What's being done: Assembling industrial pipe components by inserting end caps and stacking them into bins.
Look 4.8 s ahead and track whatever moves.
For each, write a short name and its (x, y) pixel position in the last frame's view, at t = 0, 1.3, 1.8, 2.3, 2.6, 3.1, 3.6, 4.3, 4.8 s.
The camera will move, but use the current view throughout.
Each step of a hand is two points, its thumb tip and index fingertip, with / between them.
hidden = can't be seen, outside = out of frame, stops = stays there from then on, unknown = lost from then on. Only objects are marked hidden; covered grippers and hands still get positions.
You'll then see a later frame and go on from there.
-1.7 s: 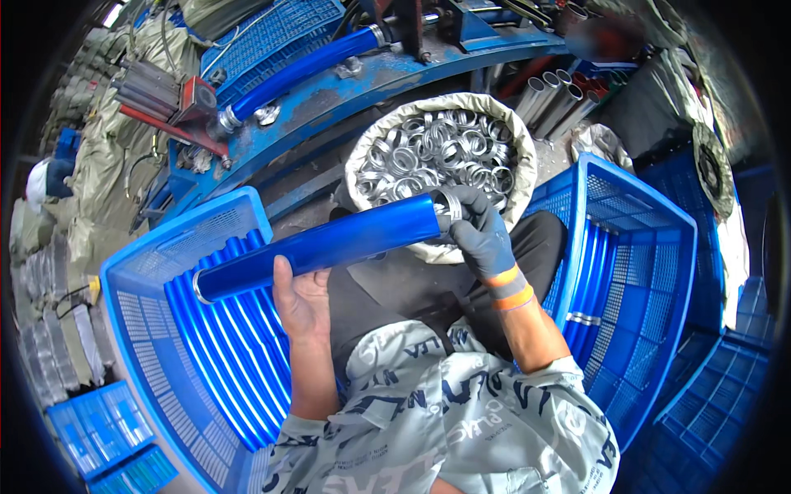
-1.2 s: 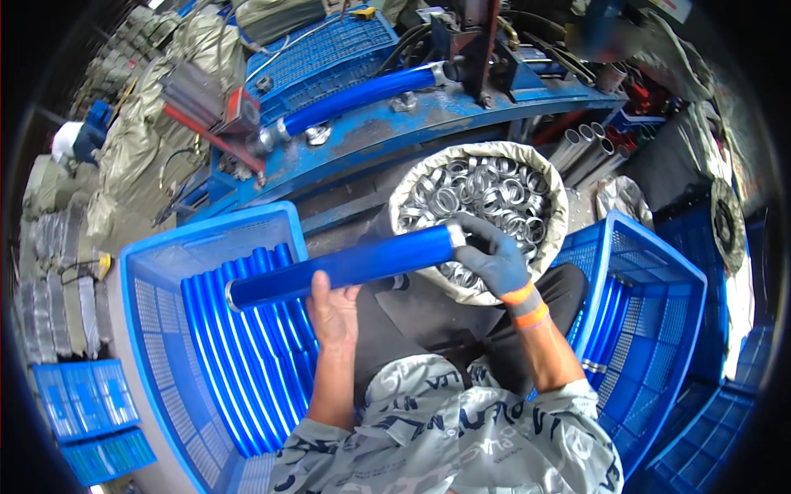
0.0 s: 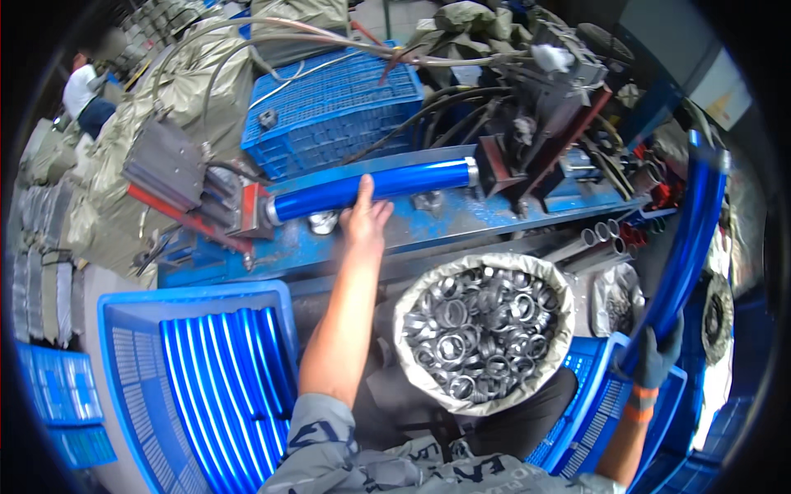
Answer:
blue metal tube: (687, 251) (584, 427) hidden hidden hidden hidden hidden hidden hidden
blue metal tube: (372, 186) (379, 168) stops
blue metal tube: hidden hidden (290, 459) (257, 407) (370, 417) (425, 462) (412, 444) (398, 454) (372, 433)
silver threaded end ring: hidden hidden hidden hidden (545, 426) (543, 482) (523, 457) outside outside
silver threaded end ring: hidden hidden hidden hidden hidden (532, 448) (522, 433) (508, 429) (485, 412)
left hand: (371, 178)/(372, 187) (300, 482)/(274, 467) (323, 475)/(300, 469) (289, 436)/(267, 424) (355, 443)/(335, 412) (384, 465)/(397, 441) (382, 452)/(390, 423) (352, 445)/(366, 418) (348, 429)/(358, 405)
right hand: (653, 336)/(679, 309) (636, 375)/(644, 365) (456, 394)/(461, 352) (490, 380)/(494, 372) (536, 389)/(519, 372) (519, 448)/(521, 399) (508, 421)/(506, 386) (502, 447)/(515, 407) (474, 435)/(489, 387)

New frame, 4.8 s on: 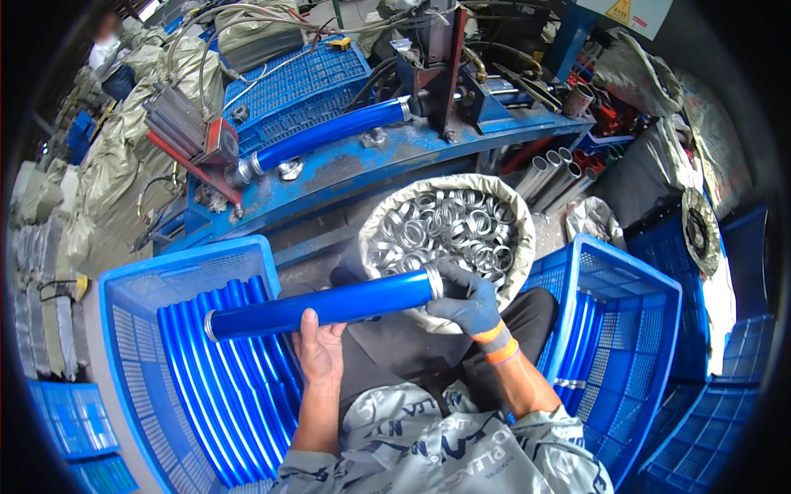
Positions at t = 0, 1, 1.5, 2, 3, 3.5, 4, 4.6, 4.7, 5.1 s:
blue metal tube: (329, 132) (324, 20) (657, 221) (602, 331) (624, 340) hidden hidden hidden hidden hidden
blue metal tube: (324, 308) (289, 261) (319, 131) (327, 131) stops
blue metal tube: hidden hidden hidden hidden hidden (262, 424) (269, 420) (284, 310) (334, 309) (348, 344)
silver threaded end ring: (210, 325) (185, 284) (242, 164) hidden hidden (249, 168) stops
silver threaded end ring: (434, 283) (377, 220) (395, 105) hidden hidden (400, 111) stops
silver threaded end ring: hidden hidden hidden hidden hidden hidden hidden (446, 275) (459, 287) (462, 310)
left hand: (305, 313)/(315, 295) (283, 268)/(287, 259) (321, 123)/(324, 134) (284, 156)/(290, 153) (287, 355)/(270, 352) (282, 435)/(262, 439) (285, 438)/(266, 436) (289, 355)/(268, 327) (316, 350)/(305, 312) (332, 368)/(337, 326)
right hand: (429, 309)/(435, 263) (369, 86)/(380, 45) (620, 280)/(629, 266) (584, 358)/(605, 353) (594, 287)/(604, 281) (434, 293)/(434, 256) (452, 278)/(449, 257) (478, 282)/(456, 272) (486, 292)/(461, 275) (457, 337)/(457, 282)

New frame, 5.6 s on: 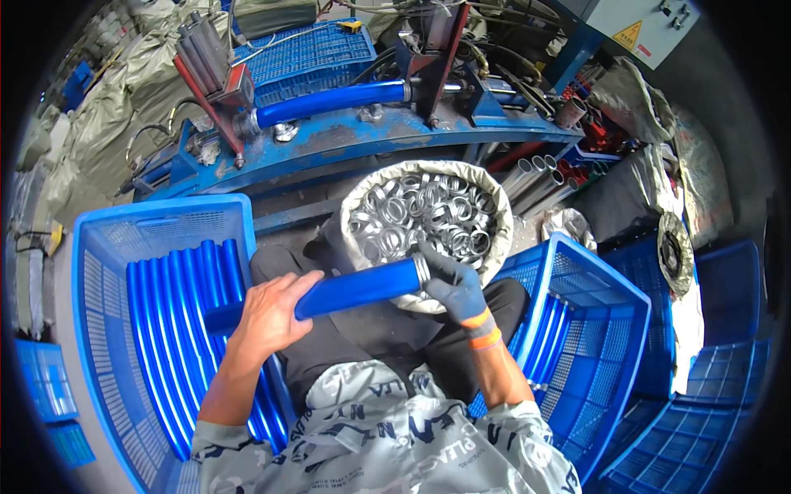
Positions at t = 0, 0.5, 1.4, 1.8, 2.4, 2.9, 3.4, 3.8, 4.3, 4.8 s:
blue metal tube: (331, 99) (331, 99) (331, 99) (331, 99) (335, 102) (639, 216) (571, 337) (572, 349) (558, 351) (563, 352)
blue metal tube: (324, 296) (209, 292) (313, 273) (294, 261) (243, 244) (318, 95) (313, 96) (337, 99) stops
silver threaded end ring: (255, 119) (255, 119) (255, 119) (255, 119) (264, 112) (714, 155) (632, 268) (591, 306) (578, 309) (579, 311)
silver threaded end ring: (420, 270) (128, 249) (192, 291) (184, 283) (167, 291) (232, 114) hidden hidden hidden hidden
silver threaded end ring: hidden hidden (421, 257) (402, 246) (334, 206) (400, 80) hidden hidden hidden hidden
left hand: (305, 319)/(316, 276) (249, 305)/(236, 273) (273, 277)/(289, 262) (271, 268)/(283, 255) (228, 264)/(244, 249) (319, 87)/(316, 97) (311, 125)/(300, 109) (236, 215)/(228, 220) (279, 291)/(264, 289) (276, 295)/(265, 299)
right hand: (424, 287)/(421, 246) (385, 258)/(390, 235) (422, 276)/(421, 237) (399, 270)/(396, 223) (378, 92)/(376, 71) (597, 233)/(601, 229) (574, 357)/(596, 353) (563, 374)/(584, 368) (560, 369)/(565, 376) (549, 389)/(548, 395)

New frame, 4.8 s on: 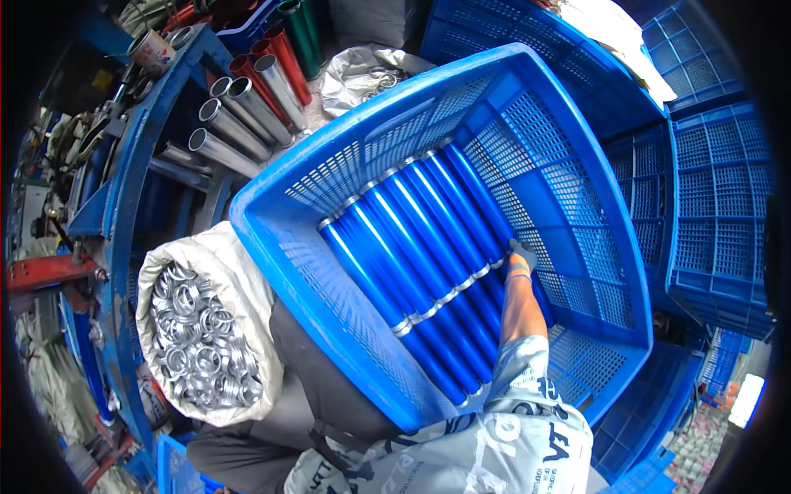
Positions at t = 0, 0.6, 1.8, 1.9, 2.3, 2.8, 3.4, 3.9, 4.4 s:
blue metal tube: hidden hidden hidden outside (314, 493) outside outside outside outside
silver threaded end ring: hidden hidden hidden hidden hidden (194, 412) (187, 457) (186, 455) (184, 444)
left hand: (229, 483)/(233, 486) (234, 481)/(229, 485) (312, 491)/outside outside (331, 491)/outside outside outside outside outside/(183, 491)
right hand: (512, 238)/(519, 239) (507, 250)/(500, 261) (192, 358)/(169, 332) (207, 394)/(169, 380) (236, 391)/(222, 381) (185, 409)/(187, 395) (201, 475)/(173, 437) (204, 473)/(175, 439) (199, 459)/(173, 432)

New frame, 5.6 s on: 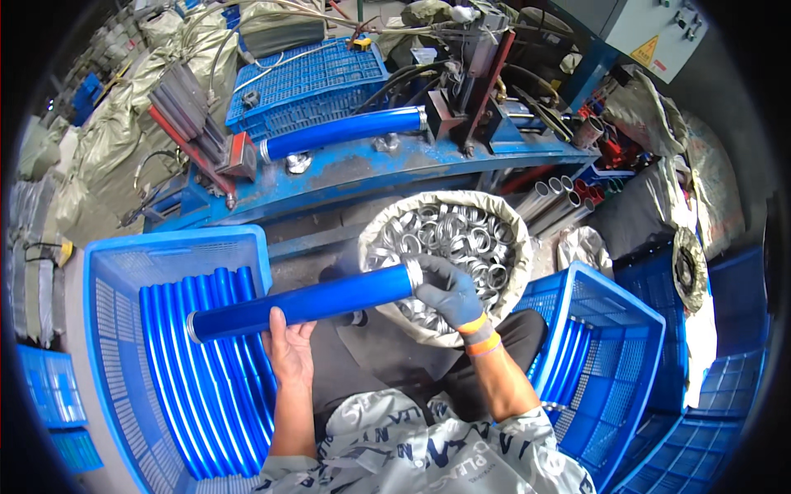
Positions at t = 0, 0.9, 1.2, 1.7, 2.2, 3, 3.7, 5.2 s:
blue metal tube: (344, 128) (344, 128) (344, 128) (371, 128) (600, 133) (650, 310) (501, 339) (485, 338)
blue metal tube: (305, 304) (304, 302) (292, 289) (296, 263) (329, 137) (316, 119) stops
silver threaded end ring: (265, 151) (265, 151) (265, 151) (297, 136) (650, 16) (731, 230) hidden hidden
silver threaded end ring: (421, 117) (421, 117) (421, 117) (457, 112) (508, 202) (570, 377) hidden hidden
silver threaded end ring: (193, 327) (191, 324) (197, 316) (202, 285) (238, 156) hidden hidden hidden
silver threaded end ring: (414, 275) (412, 274) (382, 262) (390, 230) (416, 113) hidden hidden hidden
left hand: (271, 312)/(282, 298) (276, 308)/(284, 292) (258, 298)/(274, 280) (255, 274)/(270, 261) (325, 126)/(323, 134) (518, 211)/(513, 199) (575, 275)/(580, 258) (579, 280)/(588, 264)
right hand: (416, 292)/(412, 259) (415, 289)/(413, 259) (412, 247)/(407, 220) (396, 128)/(389, 101) (527, 182)/(547, 157) (605, 360)/(627, 339) (508, 369)/(525, 357) (579, 367)/(594, 374)

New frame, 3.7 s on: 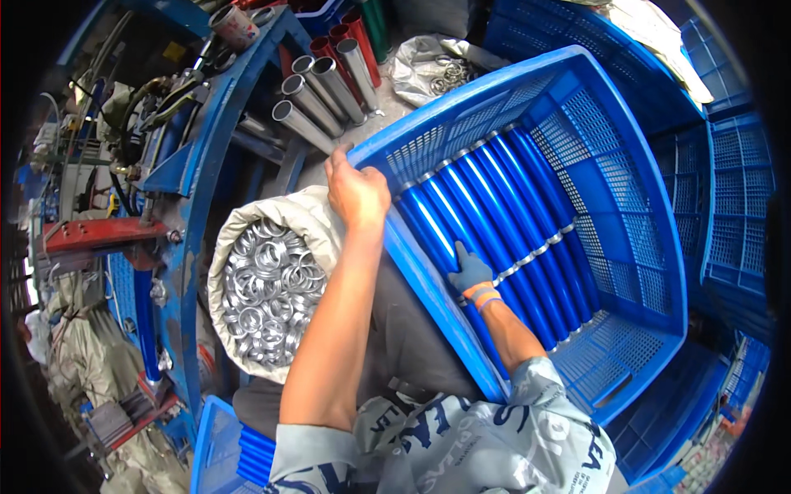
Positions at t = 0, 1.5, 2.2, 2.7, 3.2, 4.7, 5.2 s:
blue metal tube: (145, 321) (145, 321) (145, 321) (145, 321) (154, 313) (502, 219) (517, 227)
silver threaded end ring: hidden hidden hidden hidden (149, 399) (480, 128) (517, 135)
left hand: (361, 173)/(346, 147) (381, 161)/(367, 133) (375, 164)/(367, 136) (223, 248)/(192, 233) (148, 337)/(130, 325) (576, 340)/(560, 269) (609, 281)/(583, 215)
right hand: (454, 278)/(462, 245) (534, 182)/(559, 169) (507, 271)/(503, 274) (529, 285)/(528, 276) (480, 259)/(476, 239) (519, 332)/(542, 267) (538, 338)/(523, 279)

